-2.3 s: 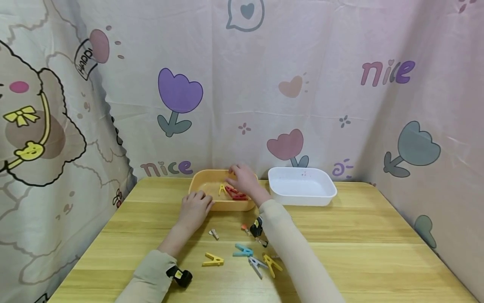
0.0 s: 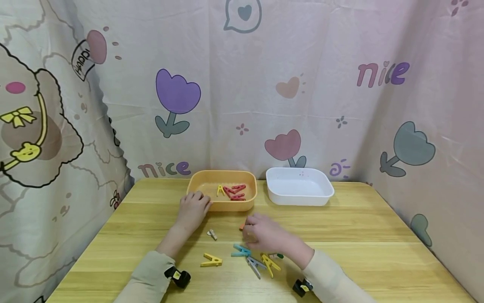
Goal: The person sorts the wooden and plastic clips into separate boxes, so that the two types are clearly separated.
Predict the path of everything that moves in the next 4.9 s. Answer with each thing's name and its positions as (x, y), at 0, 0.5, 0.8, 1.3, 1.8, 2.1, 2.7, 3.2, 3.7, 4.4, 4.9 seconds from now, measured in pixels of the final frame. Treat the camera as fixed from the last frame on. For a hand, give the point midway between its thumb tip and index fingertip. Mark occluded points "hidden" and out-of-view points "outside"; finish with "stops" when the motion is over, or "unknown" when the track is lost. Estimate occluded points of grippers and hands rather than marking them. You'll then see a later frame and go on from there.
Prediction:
light blue plastic clip: (242, 252) (241, 251) (242, 250) (242, 248) (243, 235) (242, 226) (240, 207) (234, 192) (227, 182) (217, 176) (216, 176)
right hand: (240, 246) (241, 255) (242, 256) (242, 252) (243, 240) (241, 231) (240, 211) (233, 197) (224, 186) (214, 181) (213, 181)

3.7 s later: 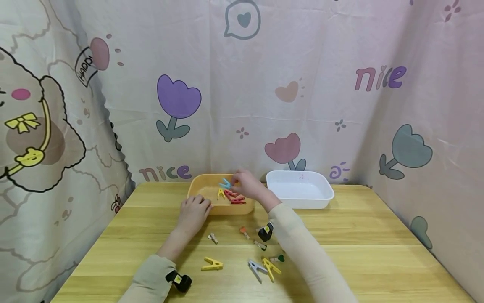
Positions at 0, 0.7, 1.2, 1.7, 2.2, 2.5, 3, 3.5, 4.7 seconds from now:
light blue plastic clip: (228, 185) (218, 179) (217, 179) (210, 197) stops
right hand: (225, 189) (215, 184) (213, 185) (210, 184) (214, 185) (218, 189) (224, 199) (235, 211) (250, 242)

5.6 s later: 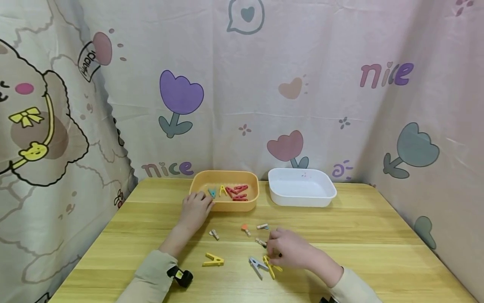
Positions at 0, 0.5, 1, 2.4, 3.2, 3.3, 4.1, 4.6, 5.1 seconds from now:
yellow plastic clip: (271, 266) (271, 266) (269, 258) (258, 222) (239, 199) (238, 195) (229, 189) (226, 190) (224, 198)
right hand: (267, 264) (272, 267) (269, 259) (257, 222) (240, 201) (237, 197) (228, 188) (225, 190) (222, 188)

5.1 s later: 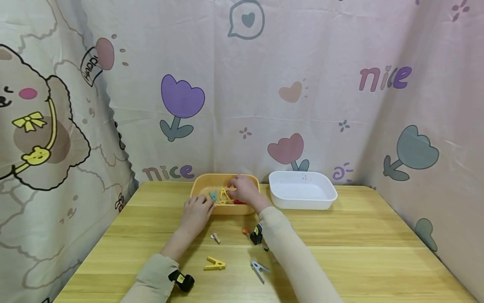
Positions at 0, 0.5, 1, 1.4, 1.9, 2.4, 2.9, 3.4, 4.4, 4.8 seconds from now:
yellow plastic clip: (216, 264) (216, 264) (216, 264) (216, 264) (216, 264) (216, 264) (215, 265) (216, 266) (234, 242) (241, 224)
right hand: (223, 191) (224, 191) (226, 198) (223, 209) (220, 228) (217, 255) (217, 270) (218, 270) (237, 245) (245, 229)

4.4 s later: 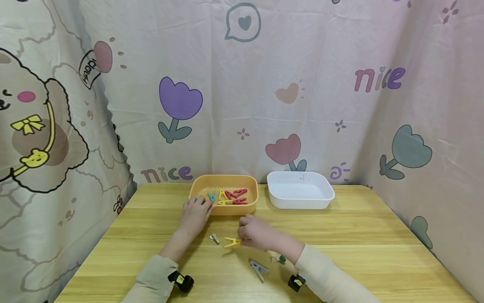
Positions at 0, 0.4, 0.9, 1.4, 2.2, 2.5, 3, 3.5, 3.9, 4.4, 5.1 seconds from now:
yellow plastic clip: (233, 242) (240, 224) (242, 201) (247, 188) (247, 182) (248, 182) (248, 197) stops
right hand: (236, 245) (244, 229) (246, 207) (248, 193) (248, 189) (248, 189) (249, 186) (251, 189) (253, 197) (253, 208) (253, 225)

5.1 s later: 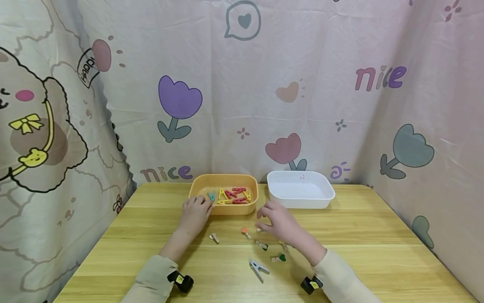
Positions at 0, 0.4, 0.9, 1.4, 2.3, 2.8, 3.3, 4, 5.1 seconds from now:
gray plastic clip: (257, 268) (257, 268) (257, 268) (257, 269) (257, 270) (259, 266) (261, 253) (257, 228) (243, 195)
right hand: (253, 225) (251, 238) (253, 254) (258, 271) (259, 270) (260, 265) (262, 252) (258, 229) (245, 196)

